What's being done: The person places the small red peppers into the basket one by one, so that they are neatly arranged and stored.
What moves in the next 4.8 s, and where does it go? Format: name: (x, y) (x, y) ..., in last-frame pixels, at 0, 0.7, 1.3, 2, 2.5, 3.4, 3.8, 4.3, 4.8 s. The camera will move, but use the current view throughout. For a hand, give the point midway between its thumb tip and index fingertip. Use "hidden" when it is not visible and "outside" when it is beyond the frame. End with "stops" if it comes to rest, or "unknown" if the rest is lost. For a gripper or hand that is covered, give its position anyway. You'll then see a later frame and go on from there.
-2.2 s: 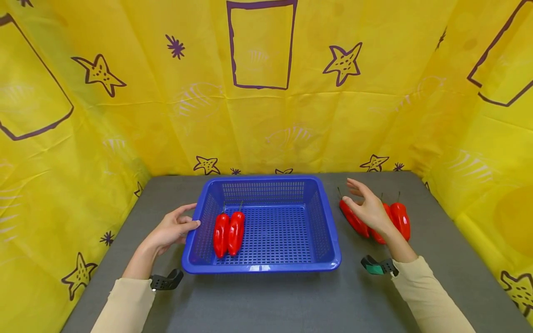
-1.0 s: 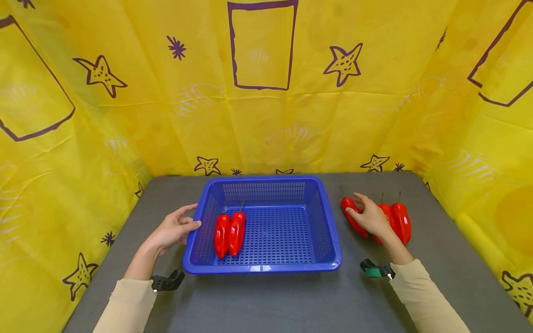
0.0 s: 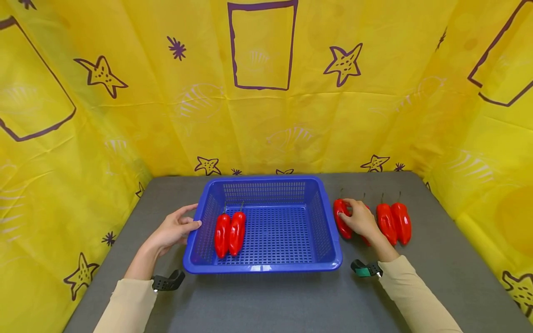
small red pepper: (342, 218) (343, 219) (342, 219) (341, 219) (342, 214) (346, 199) (339, 193) (325, 190) (310, 192)
right hand: (341, 207) (340, 205) (338, 205) (337, 205) (340, 199) (342, 183) (335, 178) (322, 175) (305, 178)

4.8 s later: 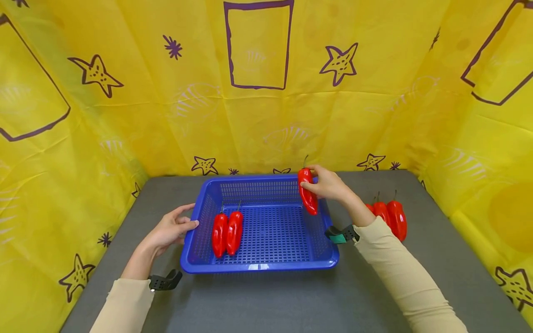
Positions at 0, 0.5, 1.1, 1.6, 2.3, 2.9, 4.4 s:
small red pepper: (307, 191) (294, 198) (280, 204) (270, 212) (260, 219) (256, 227) (248, 233)
right hand: (302, 177) (288, 183) (274, 192) (263, 199) (254, 207) (250, 216) (246, 217)

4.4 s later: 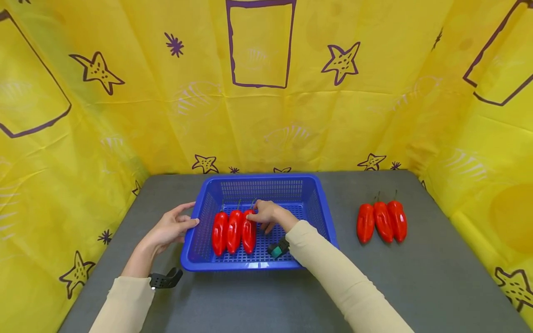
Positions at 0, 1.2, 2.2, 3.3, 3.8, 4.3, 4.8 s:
right hand: (246, 216) (257, 200) (301, 185) (355, 193) (366, 201) (367, 207) (363, 209)

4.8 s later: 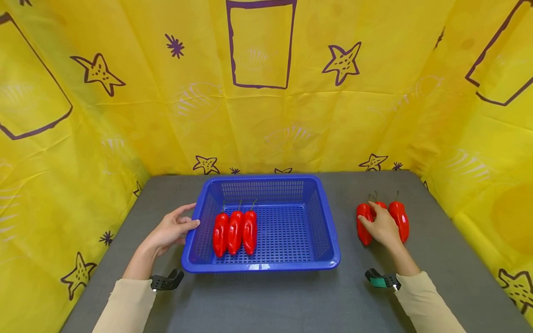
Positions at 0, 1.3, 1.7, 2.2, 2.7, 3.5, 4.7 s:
small red pepper: (364, 224) (355, 224) (355, 225) (355, 223) (353, 215) (346, 201) (317, 193)
right hand: (364, 210) (353, 209) (352, 211) (352, 209) (352, 201) (343, 185) (312, 177)

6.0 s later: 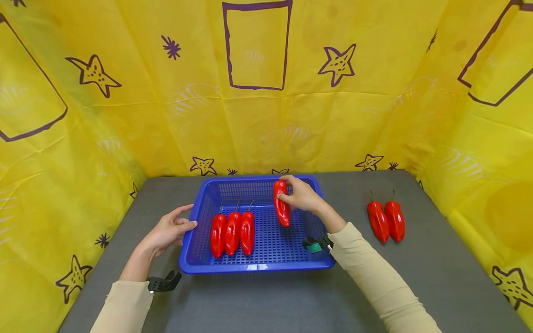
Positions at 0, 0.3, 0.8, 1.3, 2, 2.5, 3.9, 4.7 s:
small red pepper: (281, 203) (277, 206) (270, 213) (266, 221) (263, 228) stops
right hand: (276, 189) (270, 193) (263, 201) (259, 209) (255, 216) (256, 217) (260, 207) (281, 182)

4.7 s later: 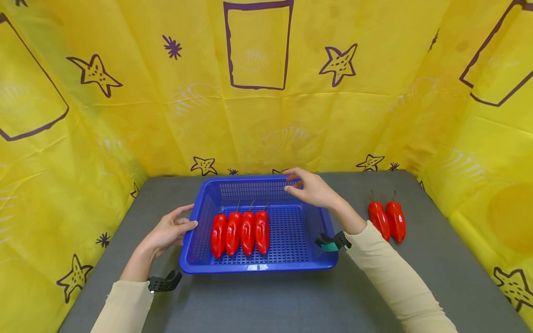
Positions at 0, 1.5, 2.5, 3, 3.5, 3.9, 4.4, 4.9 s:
small red pepper: (379, 221) (379, 221) (379, 221) (378, 222) (378, 222) (376, 220) (370, 212) (359, 200)
right hand: (281, 182) (368, 182) (383, 204) (380, 209) (379, 215) (378, 213) (371, 200) (361, 188)

